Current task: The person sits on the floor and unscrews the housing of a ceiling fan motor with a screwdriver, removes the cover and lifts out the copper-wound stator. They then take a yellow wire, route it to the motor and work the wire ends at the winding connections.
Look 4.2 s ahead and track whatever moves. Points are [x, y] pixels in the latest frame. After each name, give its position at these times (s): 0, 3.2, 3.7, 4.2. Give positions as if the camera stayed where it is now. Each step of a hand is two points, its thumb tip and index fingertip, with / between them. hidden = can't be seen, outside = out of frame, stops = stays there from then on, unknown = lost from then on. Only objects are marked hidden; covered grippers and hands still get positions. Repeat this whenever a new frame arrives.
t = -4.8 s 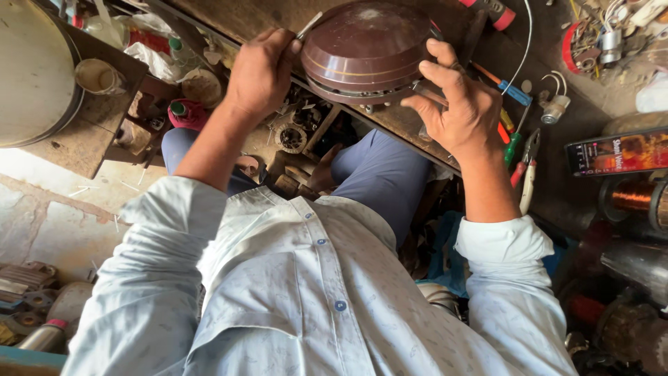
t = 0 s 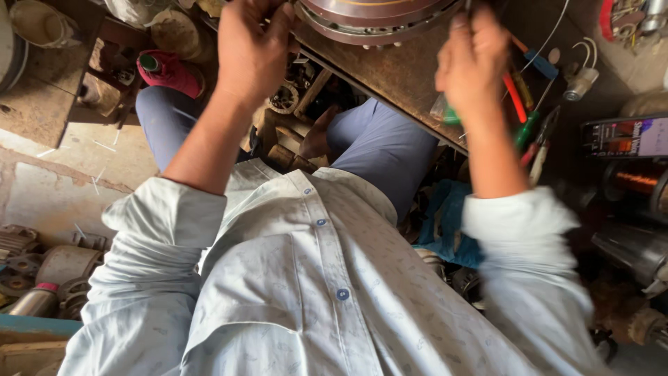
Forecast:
fan motor with copper-wound stator: [374, 27] [449, 29] [448, 34] [450, 36]
green-handled screwdriver: [457, 84] [557, 53] [539, 60] [544, 55]
right hand: [456, 13]/[446, 26] [541, 34]/outside [541, 33]/outside [544, 39]/outside

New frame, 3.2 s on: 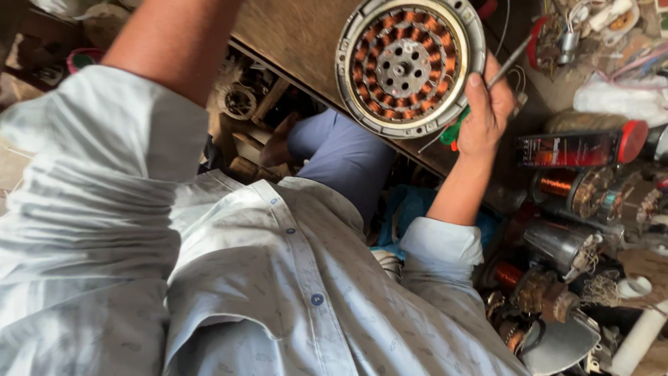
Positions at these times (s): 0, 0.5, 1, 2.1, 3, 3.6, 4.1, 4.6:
green-handled screwdriver: hidden hidden [241, 94] [248, 118] [256, 127] [358, 158] [475, 89] hidden
green-handled screwdriver: [486, 88] [473, 91] [477, 87] [471, 81] [470, 55] [475, 112] stops
right hand: [474, 71]/[478, 31] [474, 70]/[475, 30] [477, 74]/[479, 36] [476, 87]/[465, 63] [467, 73]/[484, 52] [354, 170]/[362, 147] [471, 84]/[483, 72] [473, 34]/[467, 26]

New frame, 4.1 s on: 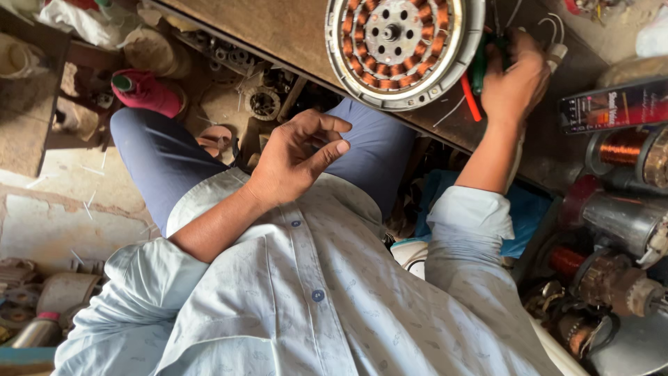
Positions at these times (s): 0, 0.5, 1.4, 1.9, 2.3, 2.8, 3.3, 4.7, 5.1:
fan motor with copper-wound stator: [399, 33] [398, 36] [378, 51] [383, 54] [366, 58] [364, 50] [387, 45] outside outside
left hand: [343, 148]/[344, 132] [354, 119]/[325, 55] [372, 138]/[347, 83] [398, 135]/[341, 12] [388, 131]/[320, 2] [371, 126]/outside [377, 97]/[329, 16] [345, 73]/outside [335, 29]/outside
right hand: [494, 41]/[507, 25] outside outside/[452, 14] outside/[433, 2] [387, 26]/outside [406, 4]/outside outside/[453, 11] outside [368, 42]/[394, 26]

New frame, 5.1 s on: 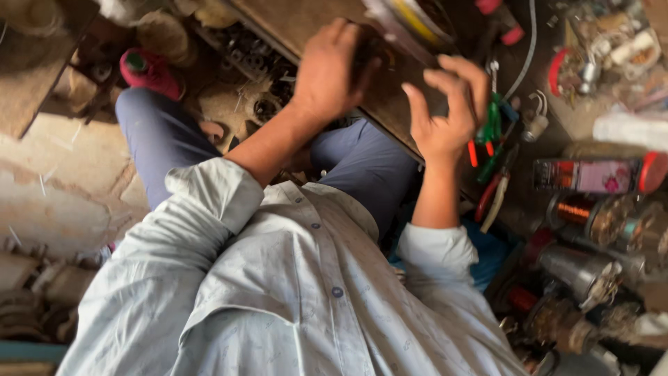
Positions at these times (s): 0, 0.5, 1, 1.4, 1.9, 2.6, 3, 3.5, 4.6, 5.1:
fan motor with copper-wound stator: [412, 23] [414, 41] [412, 72] [420, 86] [421, 92] [420, 92] [421, 88] [418, 76] [409, 76] [409, 76]
pliers with red and cream handles: [497, 190] [497, 190] [497, 190] [497, 190] [497, 190] [497, 190] [497, 194] [513, 182] [473, 48] [473, 48]
left hand: [374, 64]/[362, 29] [367, 53]/[373, 40] [353, 55]/[371, 44] [397, 53]/[387, 30] [370, 59]/[363, 42] [366, 80]/[357, 69] [371, 80]/[359, 71] [377, 113]/[358, 77] [320, 132]/[309, 112] [201, 139]/[197, 139]
right hand: [408, 83]/[434, 77] [390, 113]/[405, 113] [361, 127]/[366, 126] [375, 136]/[382, 136] [442, 114]/[455, 113] [470, 103]/[483, 106] [514, 153]/[526, 158] [500, 182]/[517, 185] [486, 42]/outside [451, 105]/[476, 80]

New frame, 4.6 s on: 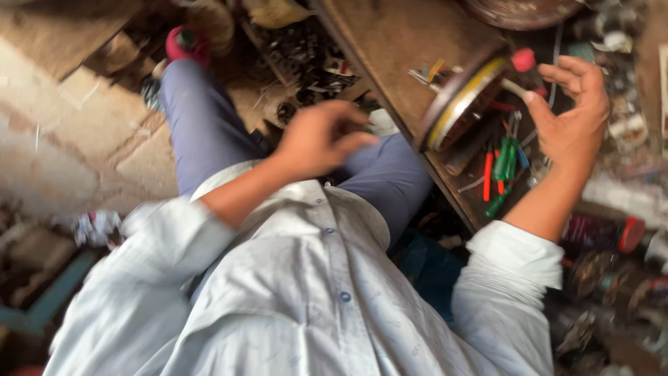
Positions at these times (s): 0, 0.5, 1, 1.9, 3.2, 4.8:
left hand: [371, 141]/[362, 122] [250, 125]/[246, 124] [354, 156]/[346, 147] [268, 149]/[265, 141] [319, 153]/[314, 146] unknown
right hand: [521, 98]/[554, 67] [484, 144]/[511, 127] [446, 167]/[497, 140] [449, 172]/[508, 140] [430, 224]/[443, 221] [342, 209]/[353, 204]

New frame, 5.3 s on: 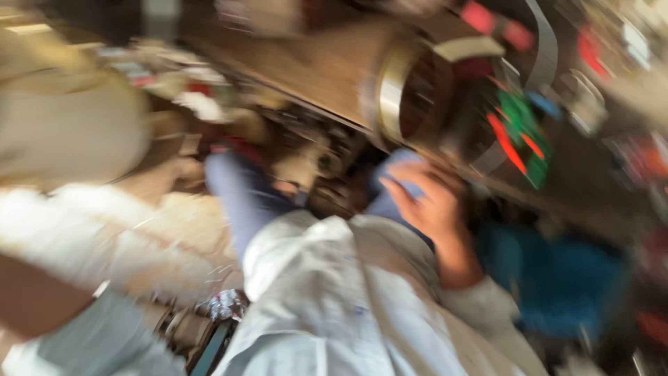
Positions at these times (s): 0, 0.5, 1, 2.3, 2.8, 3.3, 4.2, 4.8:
yellow wire with plug: [125, 99] [153, 118] [178, 135] [305, 206] [371, 164] [400, 191] [440, 181] [443, 184]
right hand: [385, 181]/[392, 177] [362, 176]/[366, 168] [330, 192]/[332, 167] [393, 217]/[391, 210] [368, 237]/[364, 221] outside outside outside

